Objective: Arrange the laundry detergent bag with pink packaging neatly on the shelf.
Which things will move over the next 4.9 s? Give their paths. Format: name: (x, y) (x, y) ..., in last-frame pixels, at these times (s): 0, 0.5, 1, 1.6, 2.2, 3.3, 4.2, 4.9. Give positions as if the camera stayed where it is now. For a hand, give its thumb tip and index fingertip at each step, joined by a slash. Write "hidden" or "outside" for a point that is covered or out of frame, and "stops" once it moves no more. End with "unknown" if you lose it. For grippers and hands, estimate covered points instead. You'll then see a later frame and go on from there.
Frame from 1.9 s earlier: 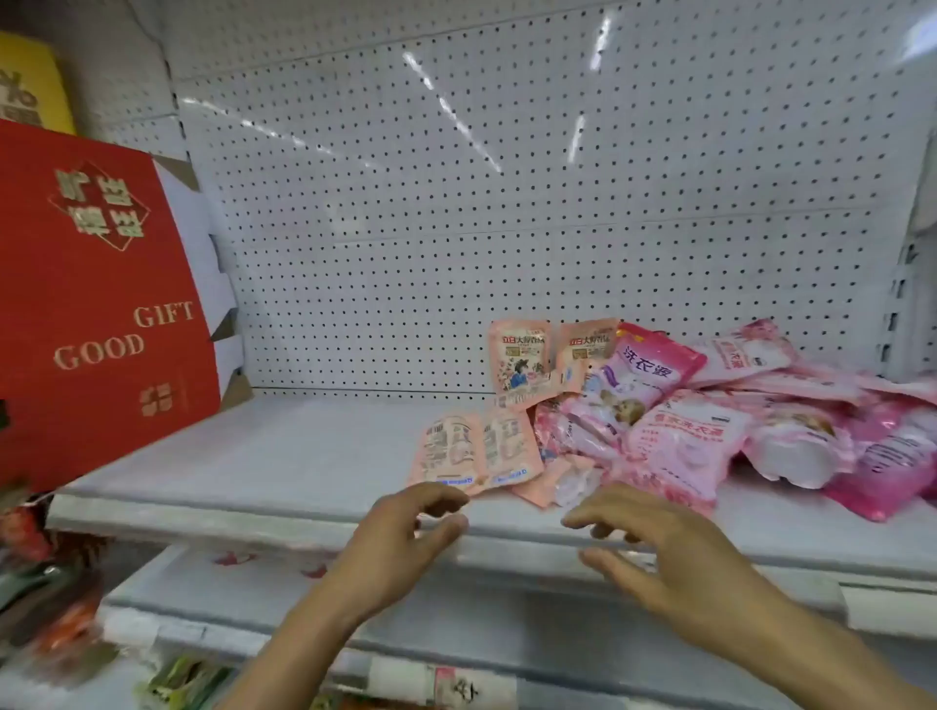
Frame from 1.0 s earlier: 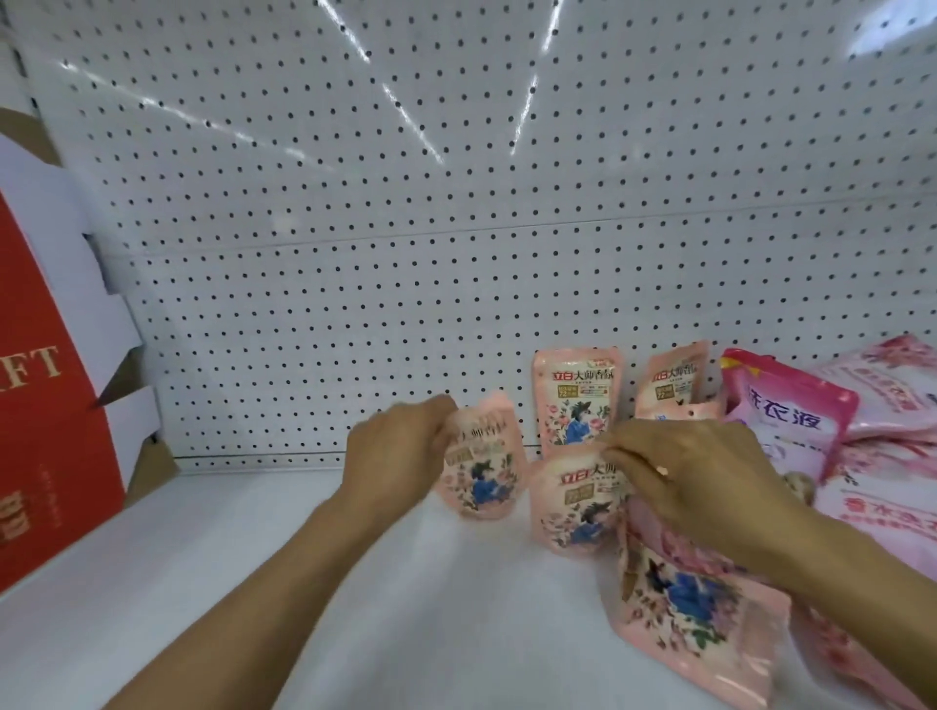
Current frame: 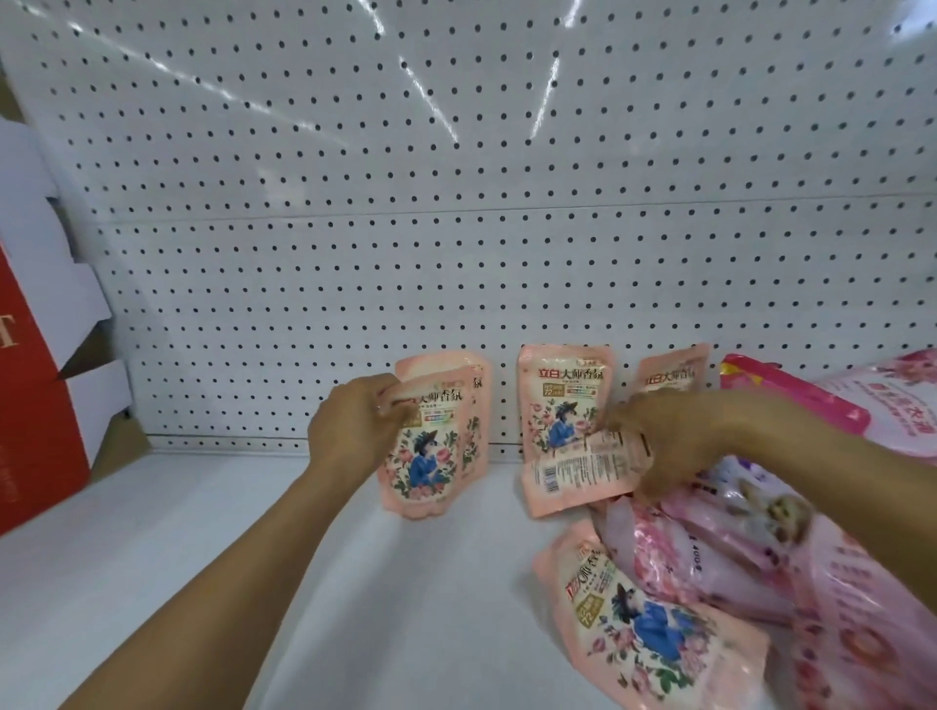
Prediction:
small peach detergent pouch: (427, 447) (420, 446) (434, 443) (416, 393) stops
small peach detergent pouch: (644, 629) (644, 629) (644, 629) (557, 542) (429, 461) (415, 468) (412, 483) (413, 496)
small peach detergent pouch: (586, 468) (556, 447) (525, 451) (583, 454) (583, 454) hidden hidden hidden
small peach detergent pouch: hidden (665, 467) (665, 467) (665, 467) (647, 471) (569, 450) (491, 485) (514, 467)
left hand: (410, 402)/(401, 416) (408, 407)/(400, 404) (448, 430)/(431, 399) (520, 466)/(526, 459) (392, 399)/(389, 414) (573, 456)/(559, 431) (421, 484)/(400, 461) (757, 471)/(707, 434)
right hand: (638, 496)/(600, 426) (547, 378)/(552, 388) (537, 390)/(521, 352) (577, 518)/(567, 448) (609, 384)/(598, 378) (565, 402)/(546, 362) (472, 469)/(490, 416) (783, 404)/(801, 407)

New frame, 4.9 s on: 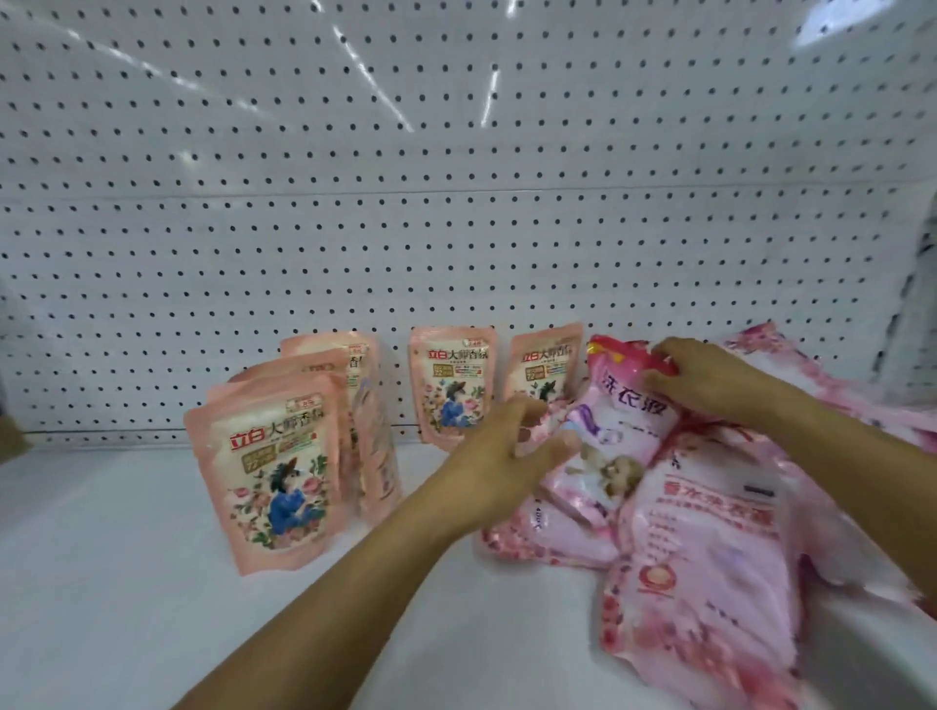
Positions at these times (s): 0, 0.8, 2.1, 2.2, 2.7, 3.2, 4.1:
bright pink baby detergent pouch: (612, 432) (547, 369) (467, 374) stops
pale pink floral detergent pouch: (549, 530) (549, 530) (508, 551) (469, 556) (448, 562) (371, 503) (338, 450)
left hand: (580, 431)/(556, 403) (520, 389)/(486, 350) (510, 602)/(507, 564) (500, 620)/(486, 557) (528, 640)/(496, 537) (417, 506)/(369, 461) (392, 430)/(336, 372)
right hand: (636, 375)/(656, 378) (530, 267)/(542, 290) (617, 488)/(610, 492) (594, 491)/(575, 479) (506, 527)/(518, 516) (412, 381)/(404, 413) (593, 482)/(597, 488)

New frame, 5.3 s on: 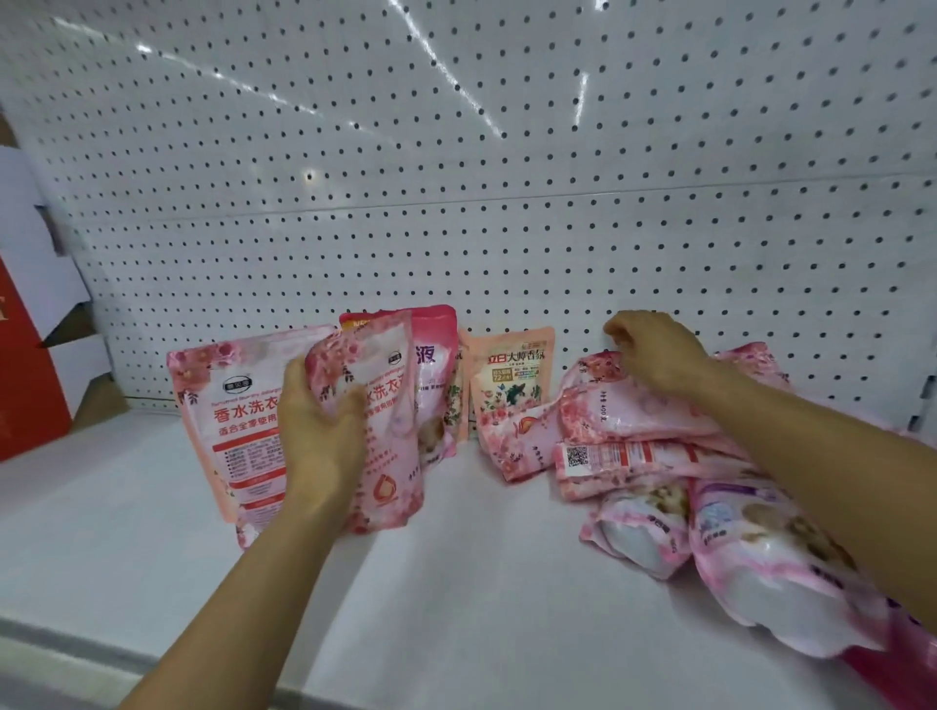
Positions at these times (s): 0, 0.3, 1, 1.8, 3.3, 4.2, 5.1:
pale pink floral detergent pouch: (373, 425) (368, 424) (358, 421) (349, 406) (383, 363) stops
pale pink floral detergent pouch: (542, 422) (537, 426) (454, 417) (465, 382) (605, 383) stops
pale pink floral detergent pouch: (651, 410) (651, 410) (651, 410) (669, 428) (451, 442) (455, 439) (405, 450)
pale pink floral detergent pouch: (644, 464) (644, 464) (644, 464) (644, 464) (644, 464) (640, 421) (592, 388)
pale pink floral detergent pouch: hidden hidden hidden hidden (777, 433) (825, 420) (511, 444)
left hand: (358, 376)/(336, 349) (356, 361)/(333, 306) (348, 377)/(340, 323) (508, 425)/(496, 362) (422, 381)/(383, 337) (602, 389)/(617, 426) (391, 435)/(391, 419)
right hand: (631, 345)/(613, 335) (616, 356)/(616, 364) (400, 332)/(411, 317) (733, 403)/(767, 398) (858, 465)/(860, 483) (612, 311)/(608, 314) (523, 348)/(537, 357)

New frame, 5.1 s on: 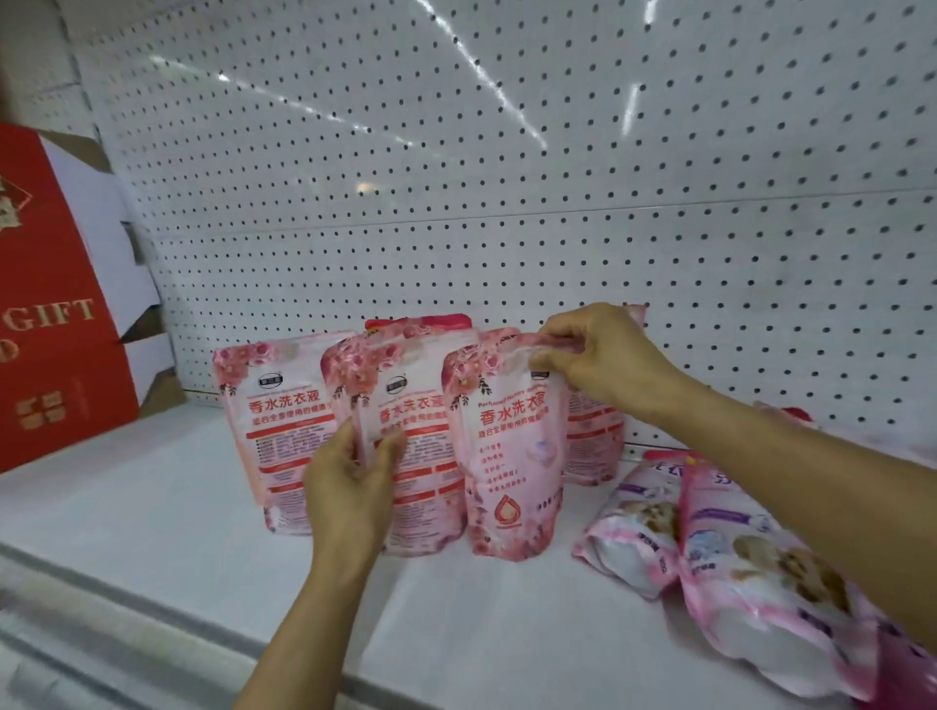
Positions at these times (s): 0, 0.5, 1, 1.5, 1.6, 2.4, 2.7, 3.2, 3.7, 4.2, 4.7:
pale pink floral detergent pouch: (413, 447) (387, 350) stops
pale pink floral detergent pouch: (509, 447) (524, 358) stops
bright pink baby detergent pouch: (641, 520) (641, 520) (667, 534) (666, 557) (671, 544) (437, 495) (415, 499) (416, 491) stops
bright pink baby detergent pouch: (769, 571) (769, 571) (896, 656) (862, 660) (871, 656) (612, 492) (586, 485) (576, 485) stops
bright pink baby detergent pouch: hidden hidden hidden hidden hidden hidden hidden hidden (799, 496) (789, 467) (819, 423)
bright pink baby detergent pouch: hidden hidden hidden hidden hidden (842, 539) (842, 539) (842, 539) (866, 549) (823, 585) (823, 585)
pale pink floral detergent pouch: hidden hidden (863, 453) (863, 453) (863, 453) (863, 453) (863, 453) (868, 454) (850, 461) outside outside
left hand: (400, 432)/(400, 417) (555, 482)/(565, 448) (699, 548)/(635, 477) (684, 502)/(669, 502) (684, 508)/(679, 506) (437, 410)/(420, 416) (414, 420)/(358, 404) (917, 557)/(872, 482) outside/(836, 570) (768, 441)/(710, 445) (804, 397)/(791, 426)
right hand: (527, 357)/(540, 366) (653, 447)/(679, 386) (800, 633)/(824, 474) (831, 542)/(838, 502) (846, 533)/(834, 509) (648, 389)/(647, 378) (626, 398)/(615, 376) (936, 476)/(909, 423) outside outside outside

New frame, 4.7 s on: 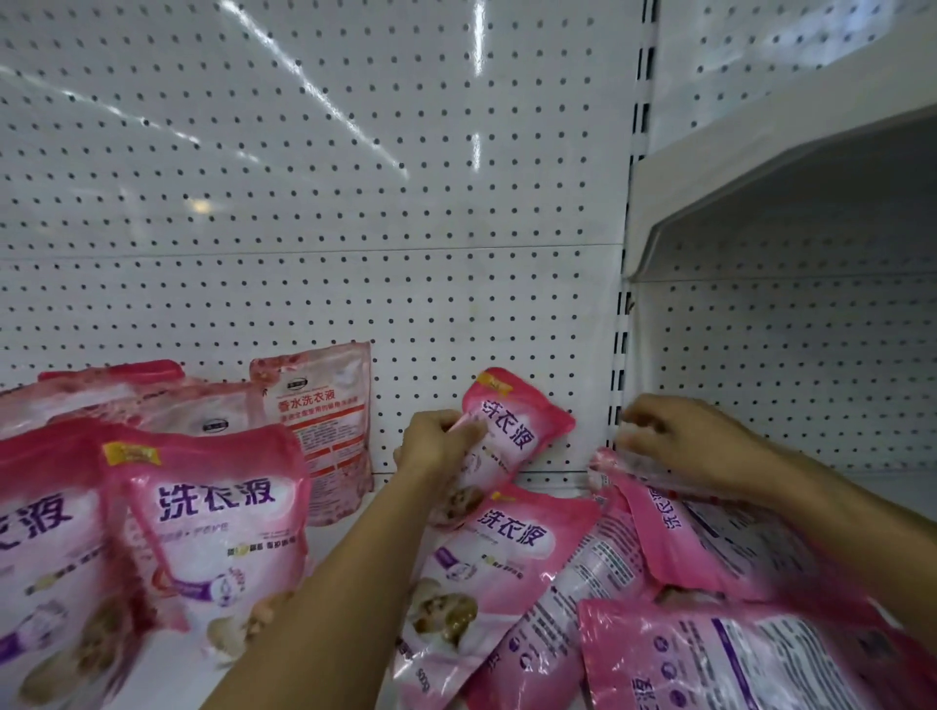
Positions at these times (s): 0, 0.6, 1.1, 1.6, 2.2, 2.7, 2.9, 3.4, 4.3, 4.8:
bright pink baby detergent pouch: (217, 539) (217, 539) (217, 539) (217, 539) (222, 548) (236, 564) (210, 601) stops
bright pink baby detergent pouch: (495, 439) (435, 425) (460, 432) stops
bright pink baby detergent pouch: (483, 586) (483, 586) (469, 594) (456, 540) (357, 482) (385, 481) stops
bright pink baby detergent pouch: (564, 622) (564, 622) (564, 622) (564, 622) (564, 622) (564, 622) (564, 622) (579, 609) (324, 580) (234, 616)
bright pink baby detergent pouch: (747, 659) (747, 659) (747, 659) (747, 659) (747, 659) (747, 659) (747, 659) (747, 659) (776, 682) (792, 709)
bright pink baby detergent pouch: (732, 542) (732, 542) (732, 542) (732, 542) (732, 542) (732, 542) (744, 569) (768, 563) (738, 543) (738, 543)
pale pink floral detergent pouch: (644, 471) hidden hidden hidden hidden hidden hidden hidden (700, 521) (700, 521)
left hand: (488, 417)/(479, 443) (459, 442)/(406, 427) (482, 505)/(441, 503) (442, 449)/(421, 422) (247, 414)/(222, 429) (256, 435)/(223, 373) (459, 479)/(450, 432) outside/(546, 554) (374, 410)/(358, 409) (332, 464)/(310, 371)
right hand: (612, 434)/(617, 427) (453, 344)/(459, 367) (504, 401)/(512, 387) (473, 421)/(480, 434) (358, 398)/(365, 408) (551, 476)/(538, 437) (621, 511)/(619, 493) (670, 598)/(639, 504) outside outside

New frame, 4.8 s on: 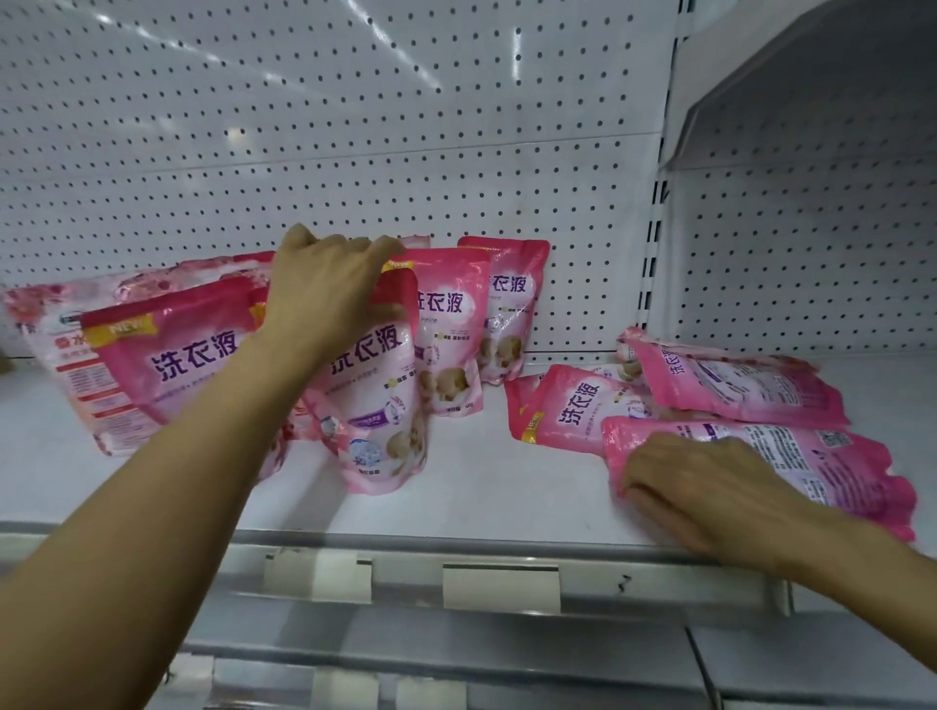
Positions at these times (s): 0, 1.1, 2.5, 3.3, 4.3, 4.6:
bright pink baby detergent pouch: (754, 471) (441, 364) (492, 354) (492, 354) hidden hidden
bright pink baby detergent pouch: (586, 410) (586, 410) (598, 391) (421, 408) (414, 394) (414, 394)
bright pink baby detergent pouch: (739, 388) (739, 388) (724, 405) (688, 368) (522, 392) (522, 394)
bright pink detergent pouch: (520, 401) (520, 401) (520, 401) (520, 401) (607, 395) (605, 378)
left hand: (419, 306)/(399, 239) (338, 317)/(308, 255) (547, 303)/(568, 327) (418, 341)/(399, 378) (564, 318)/(537, 276) (557, 320)/(524, 296)
right hand: (627, 484)/(628, 497) (437, 381)/(444, 355) (696, 408)/(685, 334) (706, 310)/(701, 322) (570, 424)/(561, 402) (606, 355)/(600, 367)

